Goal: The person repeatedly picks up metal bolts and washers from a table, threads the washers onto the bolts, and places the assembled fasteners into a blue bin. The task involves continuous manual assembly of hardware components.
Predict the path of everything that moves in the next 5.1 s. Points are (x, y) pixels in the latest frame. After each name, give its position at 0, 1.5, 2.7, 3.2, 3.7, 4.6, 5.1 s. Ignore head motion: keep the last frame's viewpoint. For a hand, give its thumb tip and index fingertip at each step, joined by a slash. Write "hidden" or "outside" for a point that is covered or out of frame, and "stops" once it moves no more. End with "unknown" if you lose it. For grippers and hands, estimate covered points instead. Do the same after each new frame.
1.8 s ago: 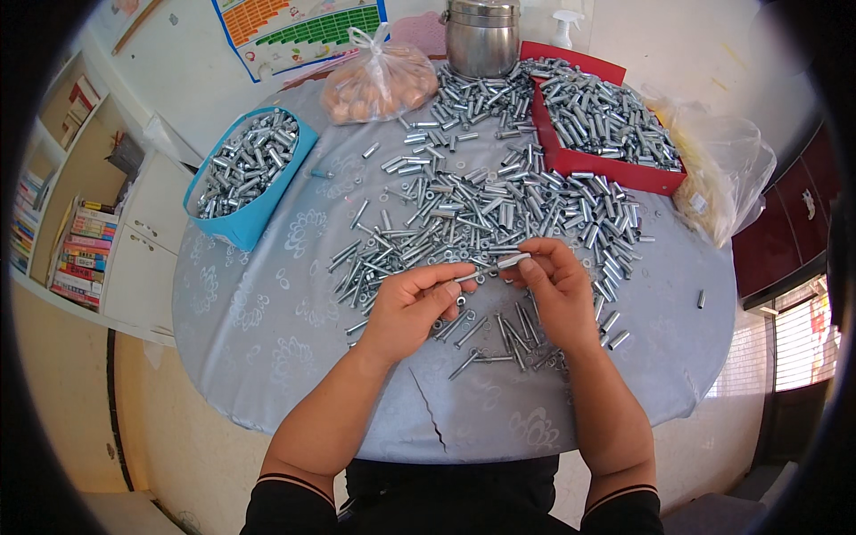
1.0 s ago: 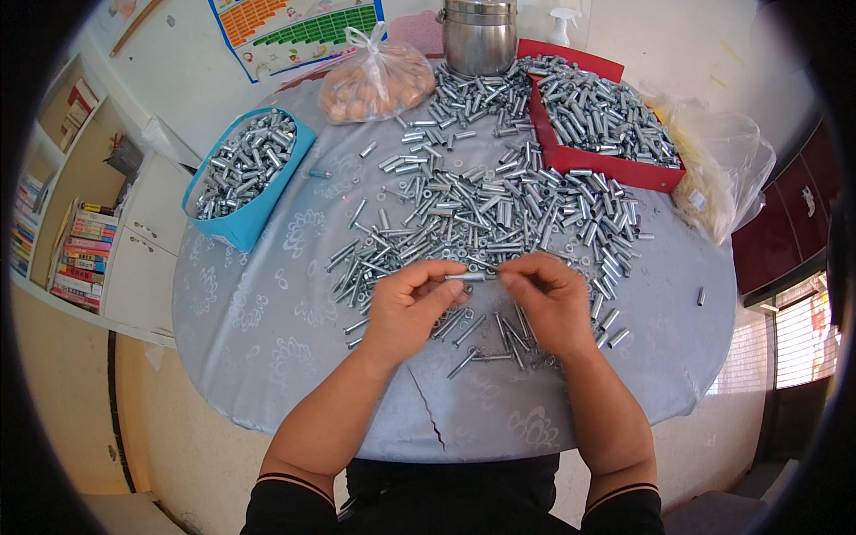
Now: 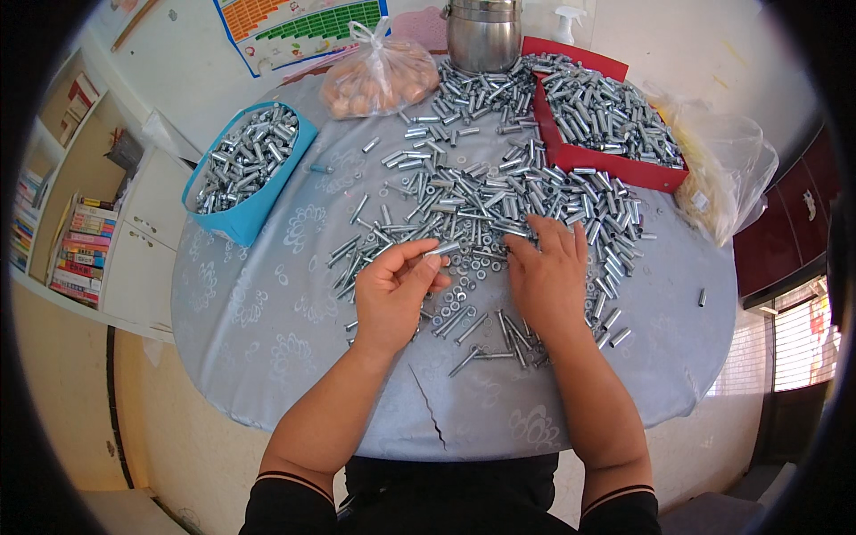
silver metal sleeve: (444, 249) (464, 266) (476, 278) (478, 277) (482, 283) (467, 269) (476, 276)
small metal washer: hidden (517, 264) (506, 275) (503, 277) (501, 282) hidden hidden
left hand: (433, 259)/(436, 243) (450, 274)/(454, 255) (461, 285)/(469, 268) (461, 286)/(470, 269) (464, 291)/(473, 275) (453, 276)/(460, 260) (461, 283)/(468, 267)
right hand: (516, 261)/(514, 242) (522, 268)/(524, 261) (507, 286)/(508, 274) (507, 286)/(506, 268) (501, 292)/(501, 274) (502, 323)/(495, 316) (511, 278)/(513, 271)

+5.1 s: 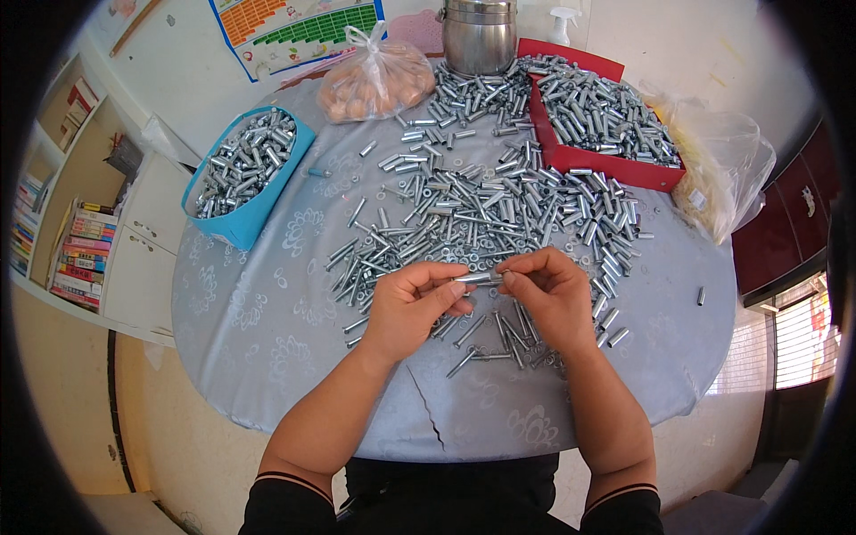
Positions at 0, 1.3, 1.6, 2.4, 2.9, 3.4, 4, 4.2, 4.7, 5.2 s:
right hand: (508, 279)/(510, 272) (504, 284)/(498, 271) (509, 293)/(505, 285) (503, 289)/(496, 280) (500, 285)/(506, 269) (503, 282)/(504, 289) (505, 289)/(505, 284) (504, 286)/(503, 282) stops

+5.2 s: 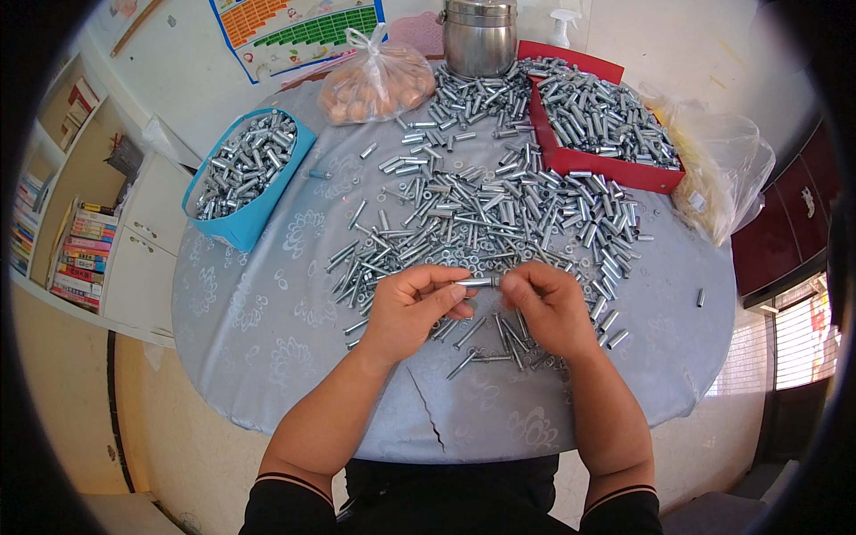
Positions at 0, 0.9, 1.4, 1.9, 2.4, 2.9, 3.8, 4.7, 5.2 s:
silver metal sleeve: (475, 282) (476, 284) (488, 328) hidden hidden hidden hidden hidden hidden
silver threaded bolt: hidden (449, 327) (449, 327) (449, 327) (451, 322) (440, 303) hidden hidden (472, 282)
silver metal sleeve: hidden hidden hidden hidden hidden hidden hidden (528, 275) (498, 284)
left hand: (458, 290)/(467, 273) (462, 293)/(469, 275) (445, 277)/(453, 259) (428, 265)/(430, 252) (454, 328)/(443, 315) (451, 303)/(446, 293) (454, 290)/(451, 281) (450, 290)/(459, 275) (448, 291)/(457, 277)
right hand: (502, 292)/(504, 279) (498, 292)/(499, 282) (506, 313)/(507, 313) (575, 234)/(552, 210) (592, 230)/(570, 230) (578, 234)/(570, 231) (551, 253)/(547, 243) (545, 284)/(537, 269) (520, 292)/(513, 276)

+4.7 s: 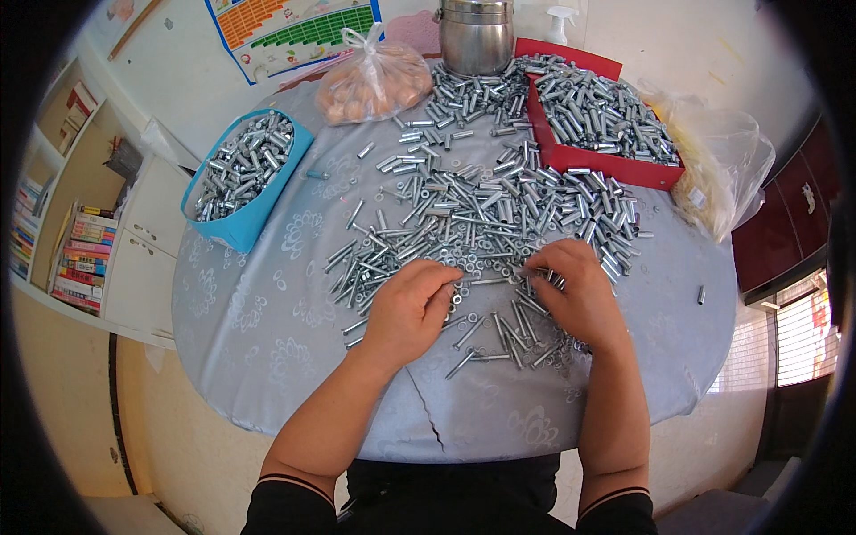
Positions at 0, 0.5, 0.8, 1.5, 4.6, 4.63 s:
silver metal sleeve: (527, 273) (497, 282) (495, 282) (480, 283) (447, 260) (447, 261)
left hand: (449, 289)/(457, 274) (447, 290)/(456, 276) (448, 291)/(457, 278) (463, 300)/(469, 276) (430, 269)/(434, 257) (430, 269)/(434, 257)
right hand: (545, 282)/(537, 268) (520, 291)/(512, 275) (518, 291)/(511, 275) (498, 295)/(501, 277) (523, 291)/(521, 283) (522, 292)/(521, 284)

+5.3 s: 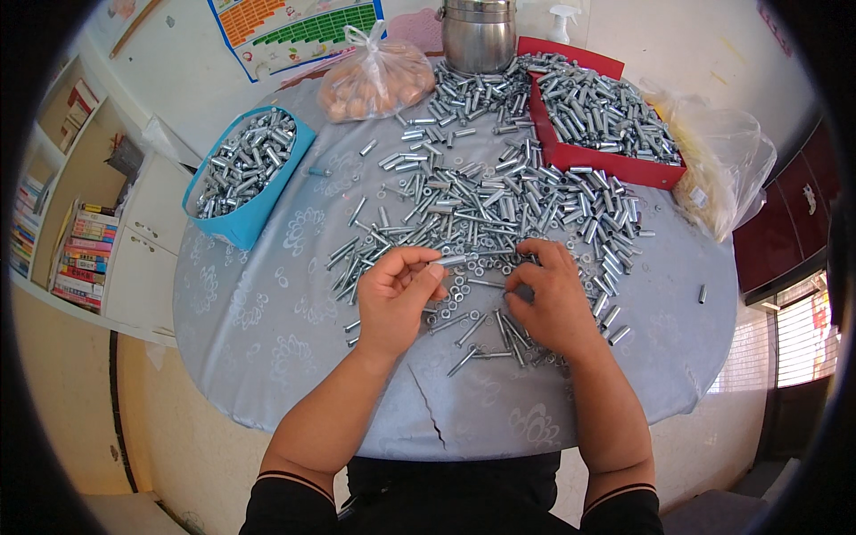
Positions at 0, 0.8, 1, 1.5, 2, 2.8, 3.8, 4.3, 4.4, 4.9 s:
silver metal sleeve: (452, 261) (474, 279) (475, 280) (471, 276) (475, 280) (470, 272) (474, 278) (481, 277) (482, 278) (439, 252)
left hand: (434, 268)/(438, 256) (456, 284)/(462, 270) (457, 284)/(463, 271) (454, 279)/(461, 267) (456, 283)/(462, 270) (450, 278)/(459, 263) (457, 282)/(464, 269) (460, 285)/(470, 262) (459, 286)/(472, 265) (416, 257)/(429, 243)
right hand: (518, 295)/(518, 287) (510, 281)/(509, 274) (508, 282)/(505, 272) (507, 284)/(506, 272) (498, 296)/(501, 278) (514, 276)/(512, 266) (498, 293)/(501, 274) (506, 285)/(508, 271) (507, 285)/(509, 271) (483, 320)/(485, 311)

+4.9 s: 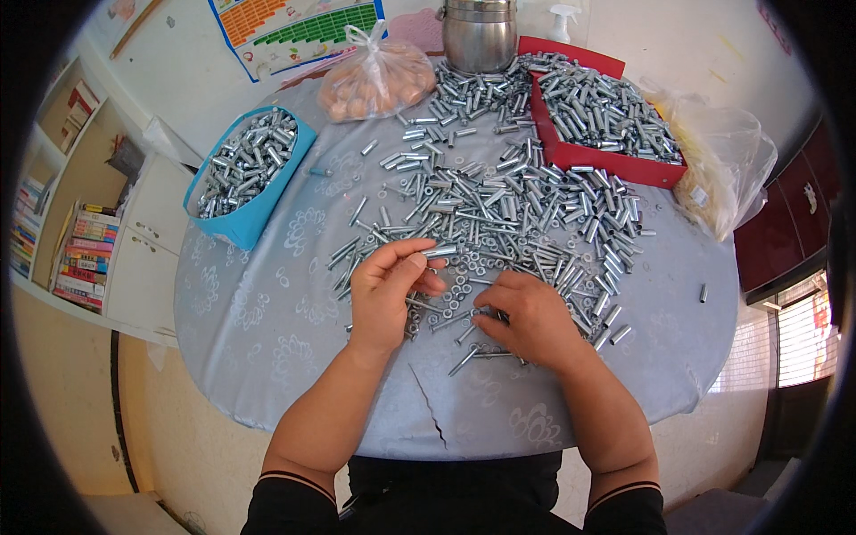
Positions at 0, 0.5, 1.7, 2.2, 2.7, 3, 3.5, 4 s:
silver metal sleeve: (440, 251) (449, 258) (484, 287) (482, 285) (478, 278) stops
silver hex nut: (473, 313) hidden (510, 291) (506, 286) (501, 278) stops
left hand: (417, 257)/(430, 243) (425, 262)/(439, 249) (463, 292)/(474, 276) (460, 290)/(474, 274) (457, 283)/(469, 268) stops
right hand: (484, 319)/(486, 310) (485, 317)/(480, 302) (508, 272)/(513, 295) (507, 292)/(510, 297) (510, 269)/(510, 271) (503, 281)/(505, 277) (501, 287)/(505, 289) (495, 293)/(502, 279)

